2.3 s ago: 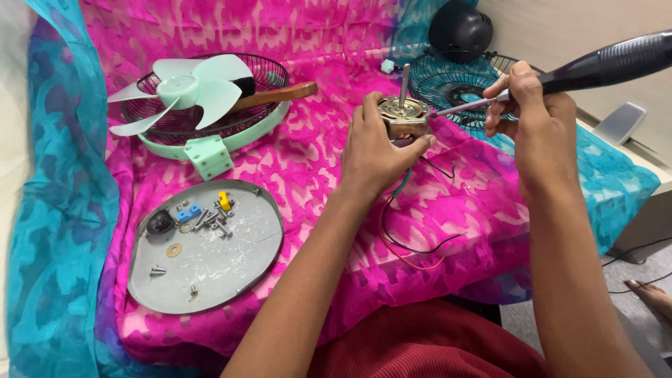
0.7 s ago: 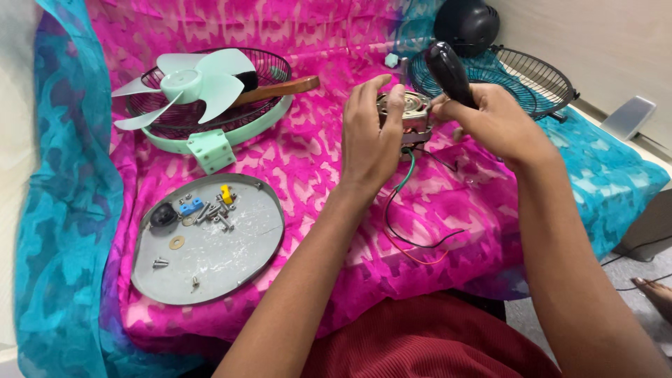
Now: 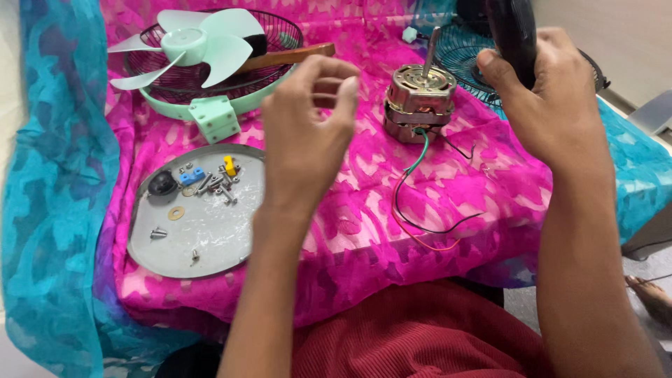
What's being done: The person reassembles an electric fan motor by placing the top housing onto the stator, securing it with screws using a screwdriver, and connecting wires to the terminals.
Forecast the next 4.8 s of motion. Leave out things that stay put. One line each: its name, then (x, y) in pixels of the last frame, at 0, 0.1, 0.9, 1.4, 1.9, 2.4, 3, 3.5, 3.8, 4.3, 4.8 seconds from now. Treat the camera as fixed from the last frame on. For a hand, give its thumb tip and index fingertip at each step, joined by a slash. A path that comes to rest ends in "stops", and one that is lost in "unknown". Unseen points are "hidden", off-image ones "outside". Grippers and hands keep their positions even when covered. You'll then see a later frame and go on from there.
black-handled screwdriver: (514, 47) (495, 40) (302, 134) (319, 136) stops
long silver screw: hidden hidden hidden hidden hidden (456, 93) (450, 106) (448, 106) (446, 111) (448, 110) hidden
left hand: (352, 81)/(359, 77) (283, 99)/(290, 85) (221, 211)/(223, 182) (234, 192)/(235, 172) (360, 83)/(361, 77) (429, 108)/(428, 81) (431, 128)/(432, 89) (428, 134)/(431, 90) (430, 137)/(431, 93) (434, 130)/(400, 66) (369, 124)/(366, 97)
right hand: (477, 58)/(497, 56) (460, 52)/(488, 43) (319, 142)/(301, 117) (254, 199)/(246, 179) (367, 92)/(375, 64) (463, 87)/(464, 72) (457, 102)/(460, 86) (456, 100)/(460, 96) (459, 104)/(460, 103) (458, 107)/(457, 107) (368, 113)/(365, 104)

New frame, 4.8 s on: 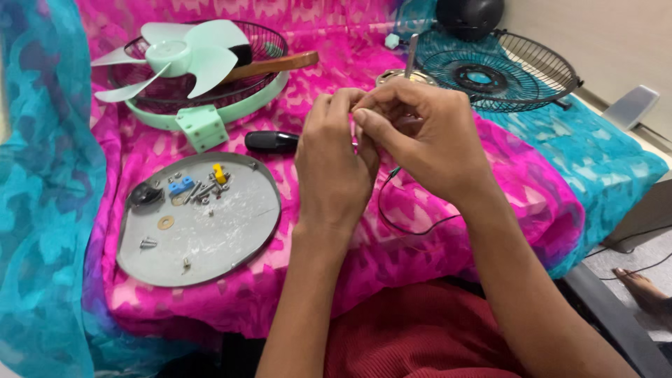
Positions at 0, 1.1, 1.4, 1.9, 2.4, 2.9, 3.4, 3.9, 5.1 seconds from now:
metal fan motor with wires: (405, 80) (405, 80) (405, 80) (405, 80) (416, 101) (431, 100) (425, 96) (428, 93) (430, 91)
left hand: (365, 128)/(362, 102) (226, 161)/(229, 147) (231, 145)/(235, 128) (330, 70)/(332, 55) (414, 75)/(397, 58) (426, 156)/(453, 106) (422, 154)/(451, 103) (422, 151)/(454, 99) (425, 155)/(456, 100)
right hand: (364, 118)/(361, 109) (250, 182)/(239, 173) (257, 190)/(250, 173) (262, 187)/(258, 159) (367, 161)/(372, 142) (471, 133)/(469, 126) (469, 129)/(468, 122) (469, 125)/(472, 118) (467, 123)/(468, 118)

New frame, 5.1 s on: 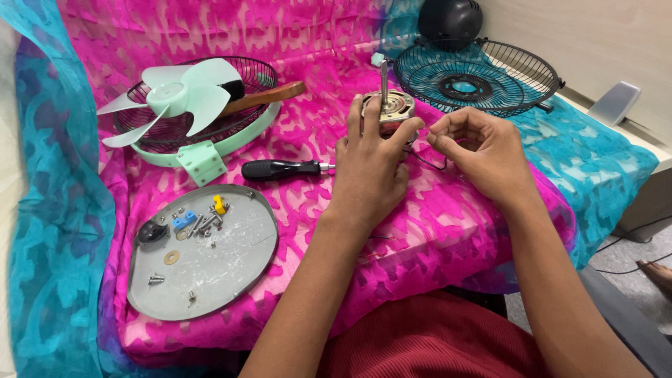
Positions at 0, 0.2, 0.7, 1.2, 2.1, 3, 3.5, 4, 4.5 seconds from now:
metal fan motor with wires: (392, 113) (391, 113) (395, 113) (394, 108) (392, 107) (354, 111) stops
left hand: (397, 172)/(417, 119) (397, 171)/(417, 120) (397, 159)/(418, 116) (398, 148)/(416, 111) (401, 140)/(413, 107) (360, 108)/(351, 90) (378, 130)/(333, 87) (364, 122)/(335, 83) (365, 120)/(339, 81)
right hand: (433, 138)/(433, 133) (434, 139)/(435, 133) (430, 140)/(432, 134) (431, 141)/(431, 135) (432, 139)/(433, 135) (377, 114)/(379, 109) (362, 103)/(363, 92) (360, 101)/(358, 90) (364, 101)/(359, 85)

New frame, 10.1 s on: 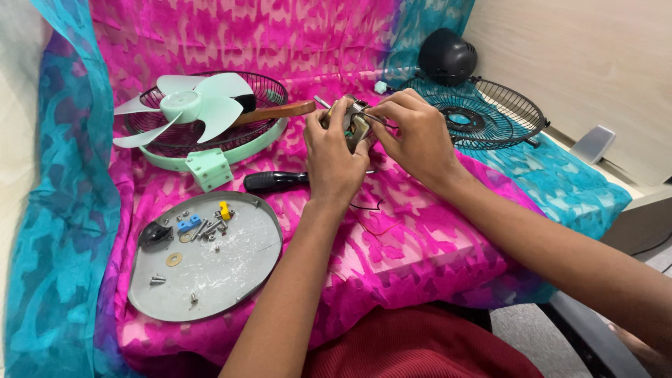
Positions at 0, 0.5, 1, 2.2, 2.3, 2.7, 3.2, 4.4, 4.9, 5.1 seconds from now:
right hand: (372, 121)/(371, 112) (372, 127)/(373, 115) (371, 133)/(375, 112) (373, 143)/(372, 108) (374, 141)/(377, 95) (375, 139)/(374, 111) (373, 143)/(375, 105) (378, 148)/(369, 106) (383, 151)/(373, 109) (385, 148)/(380, 99)

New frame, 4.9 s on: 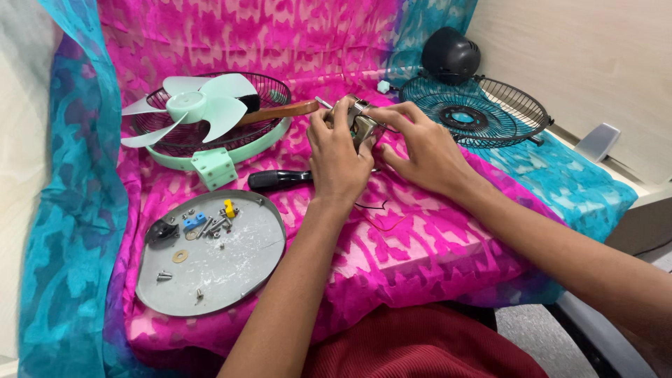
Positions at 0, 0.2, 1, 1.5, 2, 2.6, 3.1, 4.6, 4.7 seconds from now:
right hand: (386, 149)/(374, 107) (387, 146)/(381, 97) (391, 139)/(384, 101) (395, 141)/(388, 100) (386, 140)/(366, 105) (385, 141)/(373, 108) (385, 139)/(372, 108) (213, 241)/(215, 231) (210, 246)/(211, 233)

